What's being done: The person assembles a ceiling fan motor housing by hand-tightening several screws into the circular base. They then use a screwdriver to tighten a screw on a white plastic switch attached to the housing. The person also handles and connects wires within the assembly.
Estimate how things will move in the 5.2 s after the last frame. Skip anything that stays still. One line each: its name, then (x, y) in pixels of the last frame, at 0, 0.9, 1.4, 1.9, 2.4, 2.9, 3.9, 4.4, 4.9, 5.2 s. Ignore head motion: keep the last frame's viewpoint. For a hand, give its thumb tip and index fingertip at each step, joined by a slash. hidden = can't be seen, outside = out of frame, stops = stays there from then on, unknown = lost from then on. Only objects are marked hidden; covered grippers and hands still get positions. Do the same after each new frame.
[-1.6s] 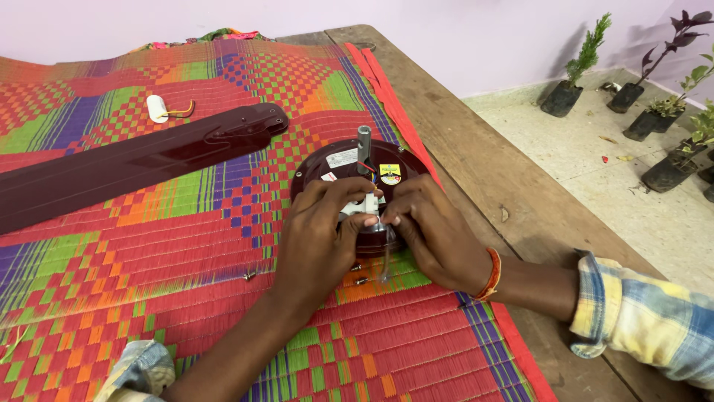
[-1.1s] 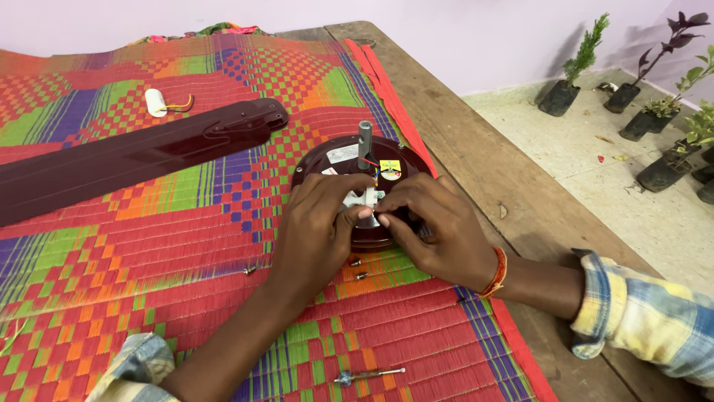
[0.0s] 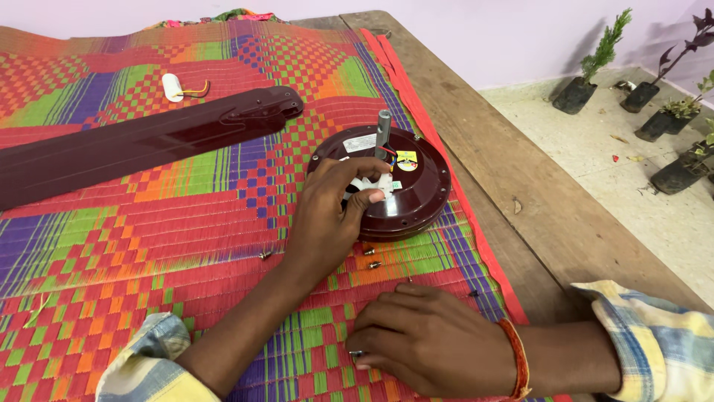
small tester screwdriver: (359, 353) (430, 168) (434, 167) (439, 198) (427, 166) (424, 171) (420, 181) stops
white plastic switch connector with ring clip: (374, 185) (369, 179) (368, 181) (366, 182) (361, 183) (359, 185) (357, 187) (370, 190) (355, 180) (359, 177)
left hand: (384, 189)/(384, 167) (372, 179)/(377, 160) (364, 177)/(381, 162) (363, 180)/(372, 161) (355, 170)/(371, 164) (354, 171)/(370, 169) (380, 206)/(365, 162) (380, 199)/(377, 172) (373, 192)/(368, 168) (374, 180)/(370, 157)
right hand: (363, 375)/(353, 347) (430, 174)/(429, 170) (438, 172)/(427, 162) (419, 195)/(424, 191) (430, 166)/(428, 156) (430, 168)/(424, 164) (413, 186)/(410, 176) (411, 186)/(410, 176) (417, 184)/(420, 178) (417, 186)/(418, 179)

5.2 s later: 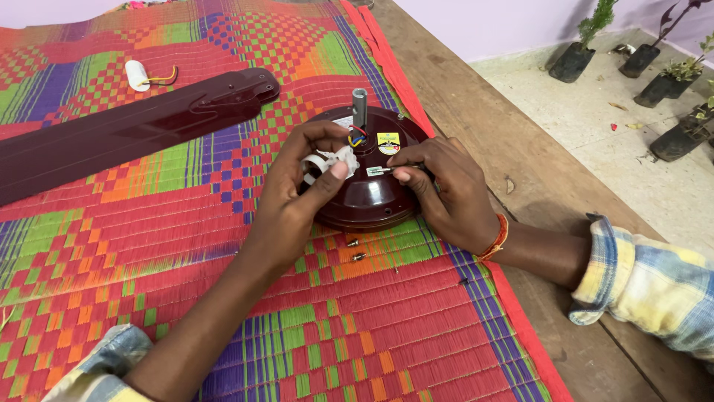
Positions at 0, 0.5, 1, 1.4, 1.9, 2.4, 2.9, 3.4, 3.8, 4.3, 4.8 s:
small tester screwdriver: (402, 169) (402, 170) (405, 171) (401, 173) (399, 174) (402, 174) (397, 170) (392, 174) stops
white plastic switch connector with ring clip: (332, 164) (324, 158) (328, 158) (330, 159) (340, 154) (344, 171) (338, 168) (338, 169) (341, 172) stops
left hand: (347, 166)/(344, 141) (343, 166)/(341, 149) (339, 164)/(344, 145) (347, 169)/(348, 149) (350, 163)/(357, 141) (356, 187)/(356, 158) (352, 175)/(351, 151) (354, 181)/(351, 152) (363, 185)/(356, 155) stops
right hand: (397, 170)/(398, 163) (395, 173)/(396, 167) (392, 177)/(394, 170) (391, 180)/(393, 173) (390, 180)/(394, 172) (393, 180)/(393, 171) (392, 175)/(391, 164) (389, 180)/(390, 170) (390, 179)/(389, 167) (398, 180)/(391, 175) (406, 183)/(393, 187)

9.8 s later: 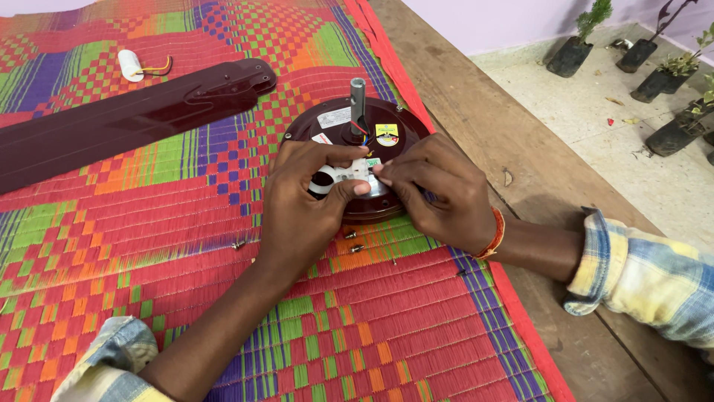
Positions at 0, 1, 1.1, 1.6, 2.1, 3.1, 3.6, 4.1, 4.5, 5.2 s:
left hand: (373, 182)/(361, 154) (375, 183)/(363, 156) (374, 183)/(362, 155) (371, 181)/(359, 153) (371, 180)/(359, 152) (359, 170)/(343, 139) (357, 170)/(355, 152) (347, 168)/(370, 145) (366, 182)/(364, 166) (359, 172)/(354, 162)
right hand: (391, 178)/(387, 174) (384, 181)/(390, 163) (391, 184)/(388, 162) (389, 174)/(387, 165) (397, 179)/(386, 179) (392, 169)/(385, 161) (391, 169)/(387, 160) (382, 178)/(388, 163) (377, 184)/(390, 168) (384, 178)/(387, 167)

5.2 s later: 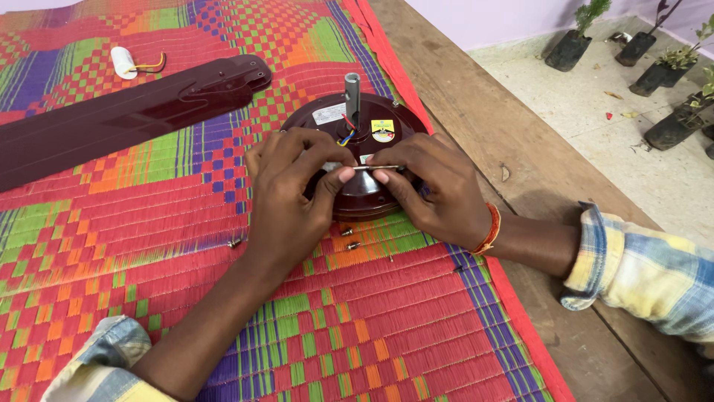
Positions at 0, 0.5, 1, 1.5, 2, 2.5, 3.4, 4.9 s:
small tester screwdriver: (384, 168) (385, 169) (382, 178) (384, 172) (379, 166) (380, 167) (367, 167) (381, 155)
white plastic switch connector with ring clip: (331, 166) (335, 166) (332, 167) (329, 162) (340, 160) (345, 161) (336, 160) (331, 143)
left hand: (353, 169)/(348, 159) (344, 180)/(347, 143) (352, 191)/(345, 159) (347, 183)/(345, 150) (356, 179)/(356, 149) (357, 179)/(357, 150) (355, 174)/(352, 145) (350, 159)/(347, 124)
right hand: (378, 175)/(381, 163) (396, 179)/(394, 171) (380, 190)/(385, 176) (380, 185)/(386, 169) (387, 180)/(386, 164) (395, 173)/(384, 160) (384, 178)/(369, 158) (377, 160)/(385, 158)

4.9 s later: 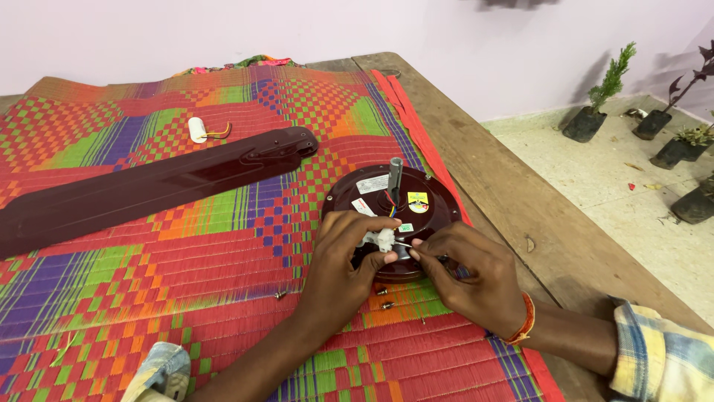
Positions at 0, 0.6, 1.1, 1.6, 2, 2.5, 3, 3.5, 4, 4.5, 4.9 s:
small tester screwdriver: (424, 250) (419, 249) (416, 245) (426, 247) (425, 252) (425, 237) (421, 236) stops
left hand: (397, 254)/(396, 224) (395, 253)/(395, 224) (398, 253)/(395, 225) (397, 254)/(394, 225) (396, 254)/(393, 224) (390, 244)/(389, 216) (379, 235)/(386, 216) (379, 237)/(389, 218) (386, 246)/(396, 223) (388, 248)/(385, 218) (392, 250)/(391, 220)
right hand: (420, 254)/(428, 254) (417, 254)/(422, 253) (431, 257)/(419, 246) (421, 253)/(422, 242) (418, 257)/(417, 245) (444, 242)/(424, 228) (430, 244)/(419, 230) stops

